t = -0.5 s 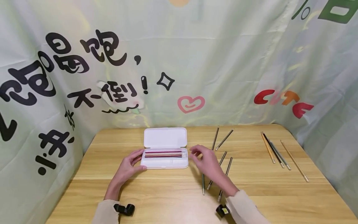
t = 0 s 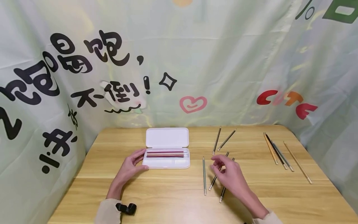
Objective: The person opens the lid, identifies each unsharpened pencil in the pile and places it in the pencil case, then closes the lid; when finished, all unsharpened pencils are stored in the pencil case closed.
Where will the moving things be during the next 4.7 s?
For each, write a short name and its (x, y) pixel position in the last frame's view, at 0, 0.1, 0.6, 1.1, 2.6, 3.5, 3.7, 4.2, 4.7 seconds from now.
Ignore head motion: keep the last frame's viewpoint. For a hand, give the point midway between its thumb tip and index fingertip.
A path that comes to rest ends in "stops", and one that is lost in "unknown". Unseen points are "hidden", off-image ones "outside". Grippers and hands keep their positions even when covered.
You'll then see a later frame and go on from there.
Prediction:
dark unsharpened pencil: (225, 188) (225, 188) (226, 180) (232, 176) (208, 159) (174, 151) (170, 152) (166, 153) (166, 153)
right hand: (214, 165) (218, 167) (230, 172) (235, 171) (214, 162) (186, 153) (183, 151) (176, 152) (177, 152)

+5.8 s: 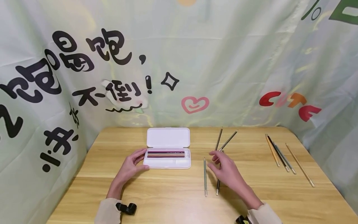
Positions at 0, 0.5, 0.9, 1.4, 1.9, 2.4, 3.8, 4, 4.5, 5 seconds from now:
dark unsharpened pencil: (218, 182) (221, 173) (228, 175) (224, 168) (215, 163) (201, 155) (170, 150) (168, 150) stops
right hand: (212, 160) (224, 169) (230, 173) (231, 172) (223, 166) (211, 159) (185, 150) (183, 151) (181, 151) (191, 138)

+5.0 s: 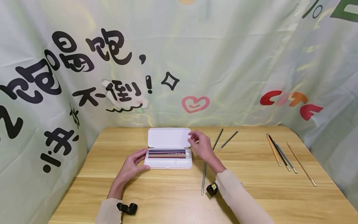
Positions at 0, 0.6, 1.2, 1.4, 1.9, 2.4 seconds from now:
right hand: (192, 138) (193, 135) (194, 144) (194, 148) (191, 155) (192, 157)

